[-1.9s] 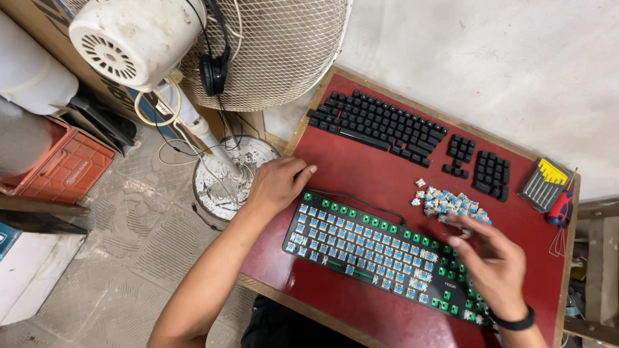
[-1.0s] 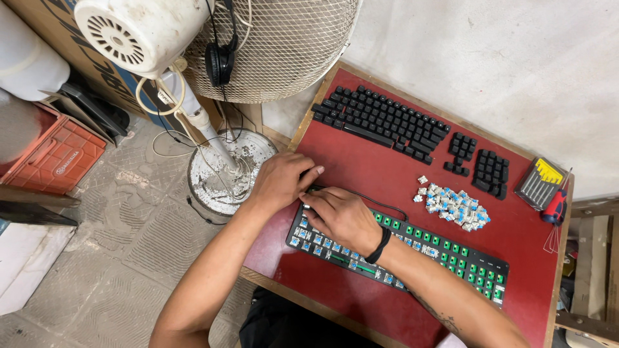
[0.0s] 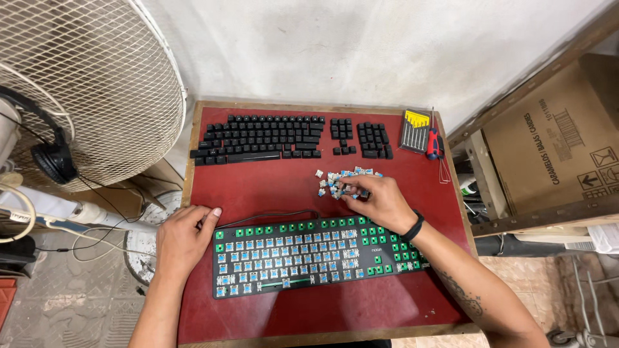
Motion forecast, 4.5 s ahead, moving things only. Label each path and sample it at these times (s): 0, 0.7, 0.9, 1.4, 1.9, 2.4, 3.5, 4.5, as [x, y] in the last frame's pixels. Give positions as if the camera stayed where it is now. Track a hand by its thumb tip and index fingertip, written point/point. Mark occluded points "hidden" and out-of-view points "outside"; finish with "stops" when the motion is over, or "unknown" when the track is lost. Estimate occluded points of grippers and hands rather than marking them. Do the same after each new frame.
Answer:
small metal switch puller: [350, 189] [334, 192] [299, 213] [227, 243] [280, 227] [331, 211] [409, 196] [286, 228]
blue and white key switch: [229, 246] [229, 246] [229, 246] [229, 246] [278, 230] [325, 214] hidden hidden
right hand: [345, 199]/[341, 180] [329, 199]/[322, 181] [297, 225]/[287, 207] [227, 250]/[213, 237] [219, 261]/[212, 252] [326, 219]/[319, 205] [408, 201]/[409, 184] [284, 237]/[271, 222]

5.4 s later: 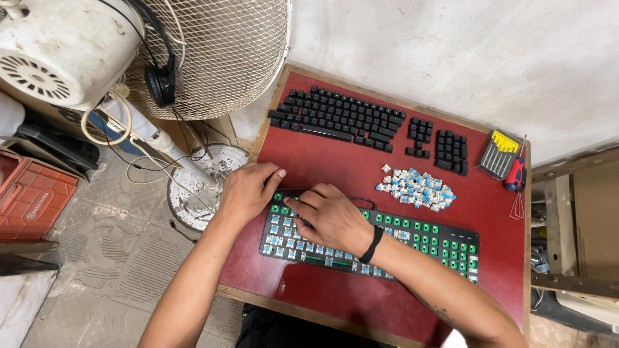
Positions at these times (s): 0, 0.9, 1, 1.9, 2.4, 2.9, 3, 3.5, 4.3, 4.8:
small metal switch puller: [294, 212] [305, 192] [304, 192] [296, 213] [299, 208] [334, 206] [364, 202] [465, 194] [483, 183] [375, 217]
blue and white key switch: [294, 214] [294, 214] [294, 214] [294, 212] [294, 212] [324, 207] [350, 205] [447, 193] hidden hidden
left hand: [280, 173]/[279, 177] [299, 199]/[297, 184] [299, 200]/[297, 187] [287, 178]/[287, 174] [287, 178]/[287, 175] [286, 180]/[287, 177] [286, 180]/[288, 177] [286, 179]/[292, 177] [281, 179]/[285, 178] [286, 177]/[290, 177]
right hand: [293, 217]/[288, 204] [302, 202]/[299, 181] [301, 204]/[298, 179] [293, 220]/[287, 205] [295, 215]/[289, 198] [325, 212]/[321, 193] [353, 210]/[351, 190] [458, 203]/[463, 183] [474, 191]/[483, 171] [368, 226]/[363, 206]

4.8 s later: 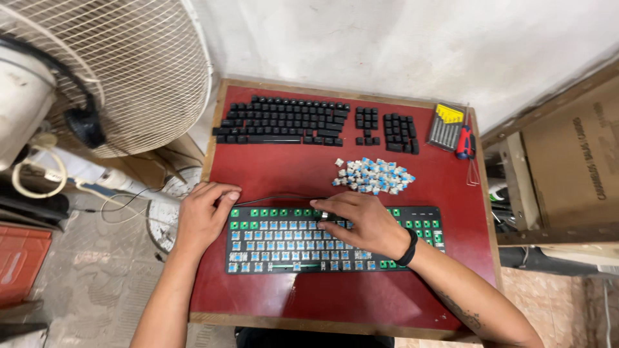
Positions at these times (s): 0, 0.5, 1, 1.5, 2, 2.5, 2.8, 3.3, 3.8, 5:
small metal switch puller: [326, 215] [261, 222] [269, 241] [293, 196] [293, 197] [330, 198] [354, 198] [393, 174] [368, 189] [304, 196]
blue and white key switch: [264, 225] [264, 225] [264, 225] [264, 225] [233, 215] [281, 211] [324, 198] [380, 175] hidden hidden
left hand: [236, 191]/[241, 190] [234, 191]/[234, 190] [237, 192]/[237, 189] [227, 187]/[235, 192] [230, 217]/[229, 211] [278, 212]/[273, 210] [296, 208]/[290, 199] [247, 182]/[247, 174] [319, 207]/[315, 173] [311, 211]/[303, 162]
right hand: [321, 224]/[312, 206] [259, 230]/[249, 214] [266, 233]/[256, 226] [295, 198]/[281, 187] [294, 201]/[277, 196] [279, 212]/[275, 202] [323, 202]/[322, 192] [383, 178]/[380, 163] [346, 201]/[349, 164] [303, 203]/[295, 186]

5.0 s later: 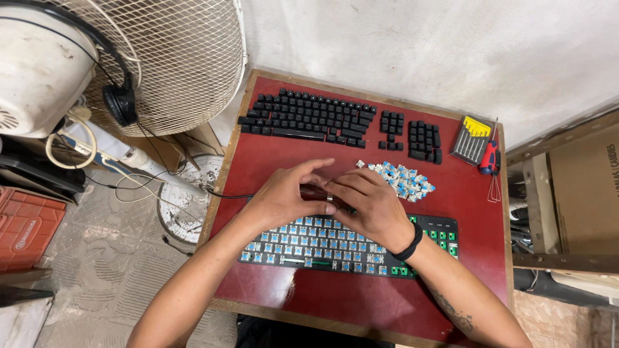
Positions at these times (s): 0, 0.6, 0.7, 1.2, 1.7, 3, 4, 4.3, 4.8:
small metal switch puller: [329, 196] [292, 217] [290, 220] [304, 208] [421, 177] [307, 219] [391, 182] [401, 179] [410, 173]
blue and white key switch: hidden hidden hidden [297, 212] [410, 178] hidden hidden hidden hidden
blue and white key switch: [309, 221] [309, 221] [309, 221] [309, 221] [309, 221] hidden [381, 180] [392, 178] hidden
left hand: [336, 212]/[330, 162] [264, 170]/[263, 158] [265, 170]/[263, 157] [264, 172]/[264, 160] [267, 173]/[267, 162] [269, 174]/[271, 170] stops
right hand: [327, 203]/[322, 185] [288, 224]/[281, 209] [287, 225]/[280, 211] [299, 216]/[292, 197] [410, 185]/[412, 162] [303, 225]/[293, 208] [376, 186]/[375, 165] [389, 183]/[389, 162] [397, 179]/[398, 155]

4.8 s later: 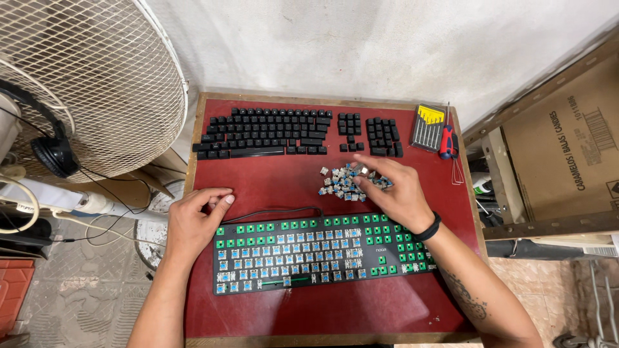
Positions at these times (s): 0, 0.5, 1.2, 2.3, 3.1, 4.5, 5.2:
small metal switch puller: [367, 172] [281, 237] hidden [350, 175] [364, 233] [413, 185] [355, 229]
blue and white key switch: [280, 239] hidden hidden [342, 176] hidden hidden hidden
blue and white key switch: [353, 232] [353, 232] [353, 232] [353, 232] [353, 232] [400, 187] hidden
right hand: [355, 180]/[351, 156] [278, 245]/[266, 231] [277, 249]/[267, 240] [340, 180]/[335, 160] [358, 237]/[351, 223] [404, 192]/[406, 172] [350, 235]/[342, 217]

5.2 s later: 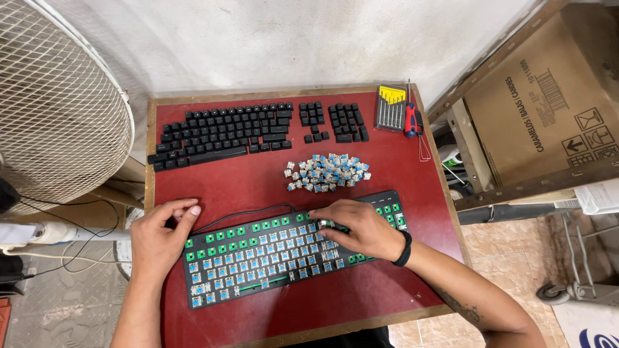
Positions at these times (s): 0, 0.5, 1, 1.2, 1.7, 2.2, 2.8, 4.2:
small metal switch puller: [324, 223] [349, 196] [372, 172] [374, 171] [389, 178] [377, 177] [382, 169] [372, 178]
blue and white key switch: [312, 228] [338, 202] [363, 177] [366, 177] [366, 191] [366, 191] [366, 191] hidden
left hand: [197, 209]/[195, 201] [197, 210]/[196, 202] [195, 211]/[194, 201] [196, 211]/[195, 202] [209, 220]/[210, 212] stops
right hand: [320, 229]/[309, 213] [313, 237]/[306, 227] [365, 181]/[361, 162] [367, 180]/[363, 160] [386, 188]/[383, 165] [372, 183]/[366, 170] [375, 178]/[373, 158] [370, 187]/[363, 167]

